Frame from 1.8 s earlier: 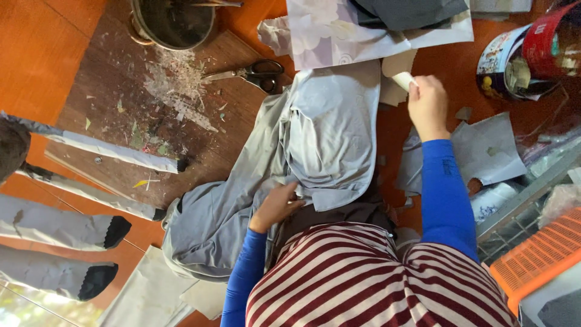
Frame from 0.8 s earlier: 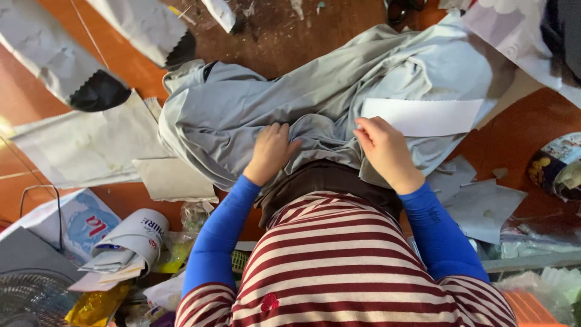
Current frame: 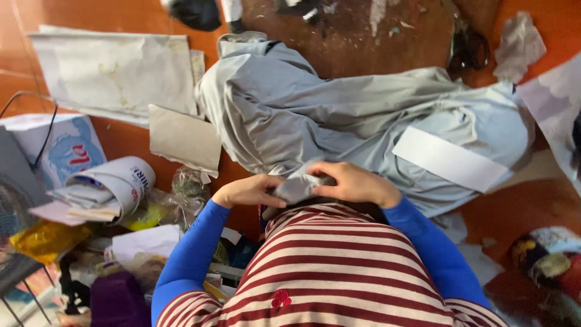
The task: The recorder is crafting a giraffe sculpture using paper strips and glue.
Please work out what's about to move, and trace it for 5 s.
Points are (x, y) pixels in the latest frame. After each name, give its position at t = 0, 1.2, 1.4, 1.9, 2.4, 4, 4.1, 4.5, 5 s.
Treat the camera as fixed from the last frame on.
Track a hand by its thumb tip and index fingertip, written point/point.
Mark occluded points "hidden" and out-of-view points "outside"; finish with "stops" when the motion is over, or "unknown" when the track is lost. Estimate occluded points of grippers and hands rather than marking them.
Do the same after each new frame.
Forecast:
white paper strip with zigzag edge: (449, 160) (423, 125) (433, 95) (376, 96) (364, 90) (457, 99) (465, 146) (434, 156) (515, 135)
short white paper strip: hidden hidden hidden hidden hidden hidden hidden (510, 177) (501, 159)
light grey cloth: (336, 132) (381, 128) stops
left hand: (284, 206)/(286, 197) (387, 107)/(391, 104) (389, 140)/(405, 119) (369, 99)/(392, 89) (361, 91)/(383, 82) (369, 147)/(384, 75) (367, 149)/(400, 88) (383, 142)/(430, 117) (447, 100)/(514, 52)
right hand: (315, 192)/(307, 173) (429, 120)/(433, 97) (444, 102)/(452, 84) (392, 83)/(394, 85) (386, 81)/(396, 78) (546, 80)/(544, 70) unknown

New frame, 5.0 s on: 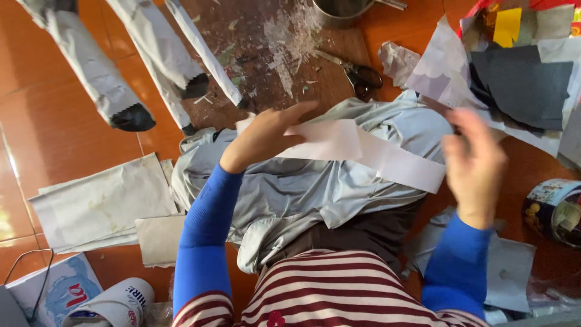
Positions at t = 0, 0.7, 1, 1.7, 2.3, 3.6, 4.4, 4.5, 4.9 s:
white paper strip with zigzag edge: (322, 141) (267, 119) (281, 109) (282, 123) (333, 101) (291, 107) (294, 102) (294, 99) (293, 92)
second white paper strip: hidden hidden hidden hidden hidden (288, 108) (292, 102) (292, 100) (292, 93)
wooden glue stick: (390, 4) (390, 4) (390, 4) (390, 4) (390, 4) (390, 4) (361, 26) (352, 27) (296, 77)
left hand: (302, 140)/(314, 102) (273, 96)/(270, 1) (285, 81)/(275, 71) (279, 100)/(276, 87) (295, 127)/(305, 120) (292, 126)/(290, 119) (295, 127)/(294, 124) (292, 124)/(292, 125) (295, 124)/(291, 118)
right hand: (444, 140)/(461, 117) (282, 87)/(274, 65) (284, 75)/(288, 66) (281, 77)/(291, 93) (261, 193)/(260, 188) (337, 30)/(345, 8) (377, 41)/(374, 33) (377, 55)/(371, 47) (331, 94)/(319, 85)

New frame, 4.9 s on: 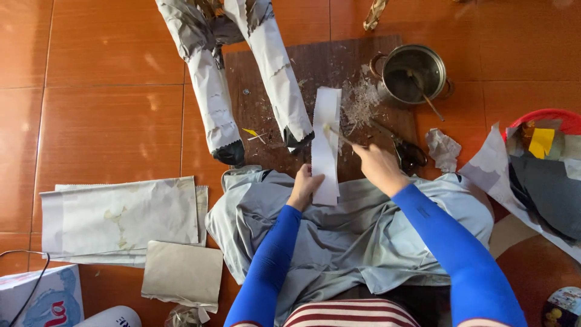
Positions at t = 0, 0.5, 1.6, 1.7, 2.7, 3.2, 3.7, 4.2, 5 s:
white paper strip with zigzag edge: (326, 145) (322, 143) (321, 152) (323, 146) (328, 162) (326, 182) (357, 198) (392, 186) (304, 254)
second white paper strip: (330, 148) (325, 143) (332, 137) (334, 132) (327, 161) (310, 171) stops
bamboo and paper giraffe with black hooves: (227, 32) (227, 32) (227, 32) (227, 32) (227, 32) (227, 32) (227, 32) (198, 61) (243, 72)
wooden glue stick: (345, 140) (329, 157) (358, 204) (345, 213) (374, 157) (388, 130) stops
left hand: (323, 175)/(319, 168) (319, 182)/(323, 180) (313, 168)/(321, 165) (314, 168)/(322, 166) (326, 189)/(331, 191) (320, 189)/(319, 181) (218, 192)/(235, 178) (222, 135)/(190, 119) (279, 173)/(246, 132)
right hand: (366, 156)/(356, 146) (349, 185)/(339, 169) (383, 237)/(377, 222) (377, 237)/(368, 221) (369, 135)/(367, 124) (372, 165)/(351, 171) (403, 192)/(397, 179) (400, 190)/(395, 181) (324, 261)/(321, 256)

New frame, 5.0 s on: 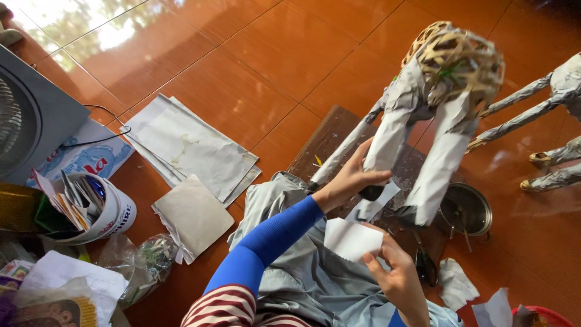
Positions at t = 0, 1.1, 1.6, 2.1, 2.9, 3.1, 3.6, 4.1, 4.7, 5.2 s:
white paper strip with zigzag edge: (354, 240) (387, 218) (368, 211) (395, 166) (439, 136) (445, 134) (435, 141) (435, 137) (443, 133) (433, 135)
bamboo and paper giraffe with black hooves: (434, 100) (438, 124) (410, 133) (415, 128) (450, 108) stops
left hand: (389, 174)/(381, 136) (373, 195)/(370, 167) (360, 194)/(361, 171) (348, 175)/(372, 189) (374, 178)/(392, 191) (368, 157)/(386, 159) (346, 100)/(349, 100) (399, 113)/(396, 115) (399, 133)/(410, 120) (385, 128)/(401, 115)
right hand: (366, 255)/(364, 251) (445, 164)/(435, 169) (422, 157)/(422, 167) (440, 150)/(438, 155) (462, 141)/(456, 152) (467, 142)/(460, 153) (488, 148)/(482, 153) (464, 145)/(459, 148) stops

